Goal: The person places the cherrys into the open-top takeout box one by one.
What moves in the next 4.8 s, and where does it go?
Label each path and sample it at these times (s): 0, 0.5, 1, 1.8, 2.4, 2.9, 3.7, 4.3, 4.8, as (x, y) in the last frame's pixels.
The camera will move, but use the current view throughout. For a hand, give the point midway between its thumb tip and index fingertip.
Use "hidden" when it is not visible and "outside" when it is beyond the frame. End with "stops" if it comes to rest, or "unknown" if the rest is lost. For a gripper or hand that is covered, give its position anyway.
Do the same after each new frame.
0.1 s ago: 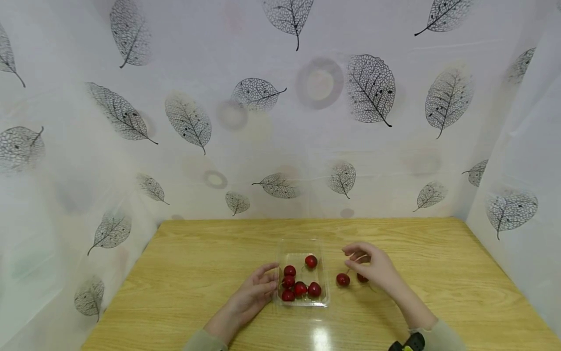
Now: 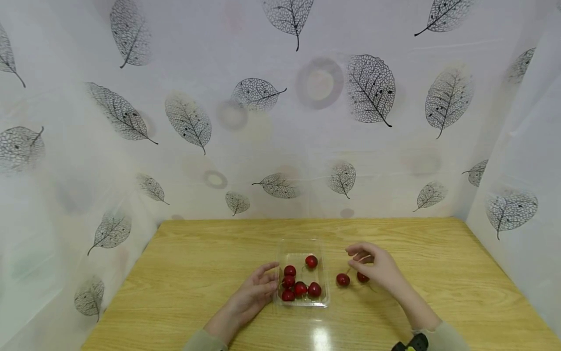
red cherry: (363, 277) (363, 277) (363, 277) (362, 275) (363, 275) (363, 275) (363, 271) (358, 267) (347, 261)
right hand: (347, 257) (355, 259) (361, 267) (362, 274) (362, 277) (362, 276) (362, 272) (357, 268) (345, 262)

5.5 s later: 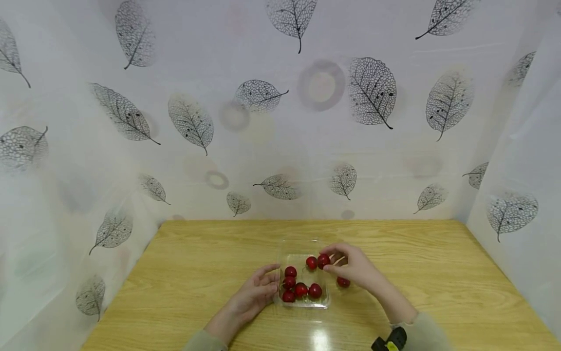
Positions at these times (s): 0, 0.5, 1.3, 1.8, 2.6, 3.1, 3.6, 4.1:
red cherry: (323, 261) (311, 265) (301, 272) (300, 276) (299, 277) (307, 275) (314, 273) (314, 273)
right hand: (321, 262) (309, 267) (301, 273) (299, 277) (300, 275) (302, 272) (308, 264) (318, 262)

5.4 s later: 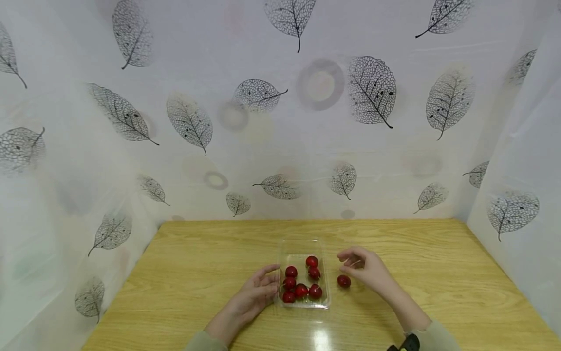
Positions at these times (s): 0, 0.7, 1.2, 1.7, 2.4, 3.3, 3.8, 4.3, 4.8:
red cherry: (344, 281) (344, 281) (343, 280) (343, 280) (343, 281) (343, 279) (341, 278) (337, 268) (336, 260)
right hand: (338, 264) (342, 272) (343, 275) (342, 279) (342, 283) (342, 283) (340, 281) (336, 271) (334, 262)

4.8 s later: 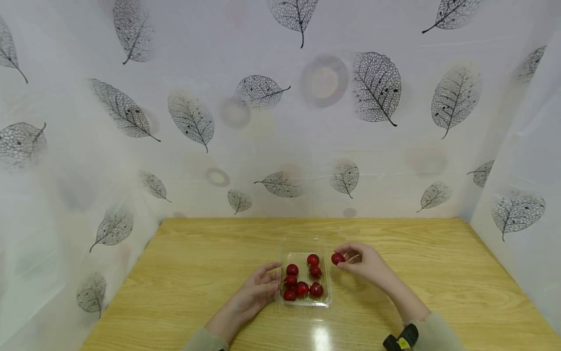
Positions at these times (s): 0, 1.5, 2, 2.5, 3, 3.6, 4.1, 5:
red cherry: (337, 258) (319, 261) (311, 263) (306, 268) (303, 271) (302, 275) stops
right hand: (336, 261) (316, 261) (310, 264) (306, 268) (303, 273) (302, 278) (302, 280) (303, 273)

